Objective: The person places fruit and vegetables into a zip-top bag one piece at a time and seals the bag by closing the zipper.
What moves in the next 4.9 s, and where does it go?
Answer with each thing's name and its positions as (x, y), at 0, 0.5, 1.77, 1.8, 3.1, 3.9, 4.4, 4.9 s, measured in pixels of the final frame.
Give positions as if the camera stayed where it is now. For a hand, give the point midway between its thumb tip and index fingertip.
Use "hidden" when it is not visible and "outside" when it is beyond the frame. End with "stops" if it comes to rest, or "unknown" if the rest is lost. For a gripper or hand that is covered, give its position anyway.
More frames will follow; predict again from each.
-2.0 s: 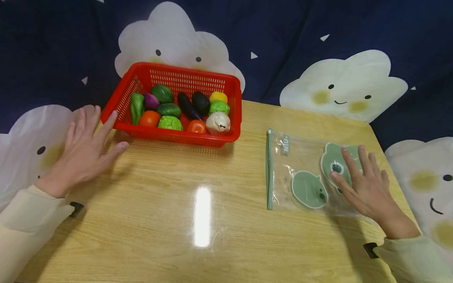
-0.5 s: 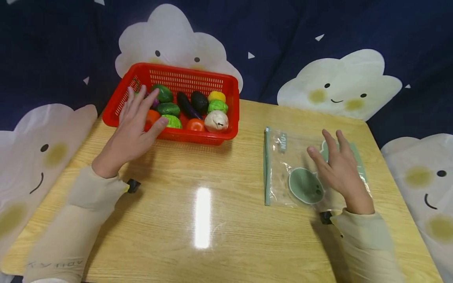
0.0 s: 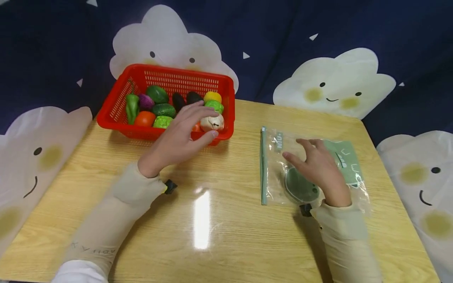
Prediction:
clear zip-top bag with green print: (313, 171) (313, 171) (313, 171) (313, 171) (316, 165) (320, 154) (309, 156) (307, 156)
left hand: (221, 126) (266, 157) (268, 155) (268, 154) (272, 148) (276, 145) (281, 148) (273, 138)
right hand: (293, 148) (278, 155) (271, 168) (272, 168) (300, 142) (348, 132) (323, 136) (315, 135)

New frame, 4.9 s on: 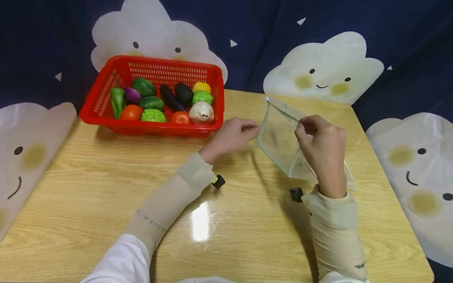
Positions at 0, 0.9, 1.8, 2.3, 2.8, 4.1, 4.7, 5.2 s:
clear zip-top bag with green print: (296, 144) (288, 139) (286, 133) (287, 132) (287, 133) (285, 133) (286, 135) (291, 133)
white garlic bulb: (202, 113) (202, 113) (202, 113) (202, 113) (203, 113) (252, 123) (271, 126) (281, 135)
left hand: (263, 128) (216, 98) (213, 97) (209, 105) (213, 113) (264, 119) (287, 123) (288, 118)
right hand: (303, 123) (296, 119) (296, 111) (295, 111) (295, 112) (292, 113) (294, 111) (305, 106)

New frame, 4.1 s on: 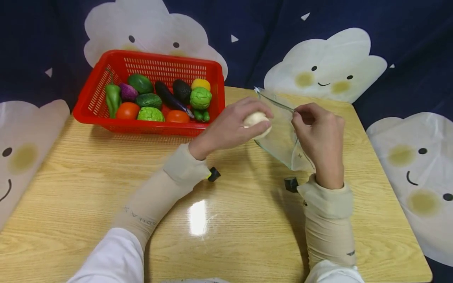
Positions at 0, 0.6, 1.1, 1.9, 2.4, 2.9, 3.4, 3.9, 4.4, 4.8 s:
clear zip-top bag with green print: (290, 134) (290, 135) (296, 134) (302, 131) (299, 131) (298, 132) (298, 132) (296, 134) (296, 130) (297, 131)
white garlic bulb: (257, 124) (276, 127) (286, 136) (303, 150) stops
left hand: (269, 119) (292, 123) (293, 118) (291, 125) (261, 113) (214, 96) (198, 103) (201, 119) (193, 123) (192, 123)
right hand: (298, 112) (299, 111) (311, 106) (331, 100) (326, 100) (323, 102) (321, 103) (318, 104) (316, 100) (320, 100)

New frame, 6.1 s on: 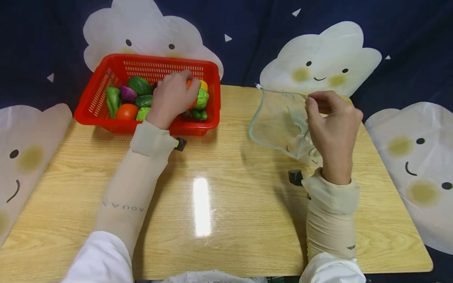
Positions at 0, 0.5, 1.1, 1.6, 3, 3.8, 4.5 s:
red-orange tomato: (188, 93) (229, 107) (279, 129) (282, 135) (285, 147) stops
left hand: (198, 81) (242, 93) (292, 118) (295, 137) (279, 139) (235, 104) (215, 90)

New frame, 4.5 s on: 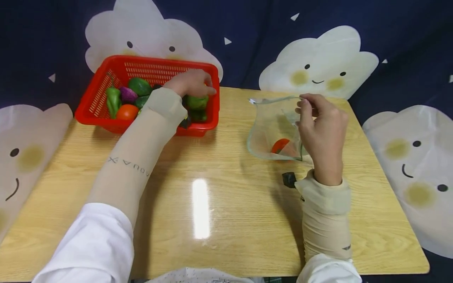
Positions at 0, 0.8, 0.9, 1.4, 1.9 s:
small green cabbage: (197, 101) (199, 101) (199, 102) (199, 100) (203, 86)
left hand: (215, 91) (209, 104) (209, 106) (209, 106) (211, 95)

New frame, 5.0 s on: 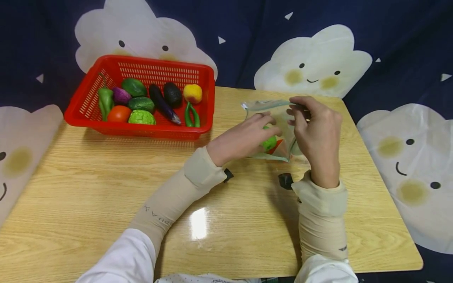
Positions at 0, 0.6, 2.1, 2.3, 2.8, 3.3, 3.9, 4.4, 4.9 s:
small green cabbage: (142, 118) (142, 118) (142, 118) (143, 116) (146, 113) (148, 110) (156, 113) (156, 110) (158, 101)
left hand: (274, 141) (275, 146) (218, 115) (201, 108) (165, 101) (162, 111) (168, 113) (169, 111) (170, 100)
right hand: (294, 102) (299, 99) (315, 95) (314, 95) (309, 96) (306, 97) stops

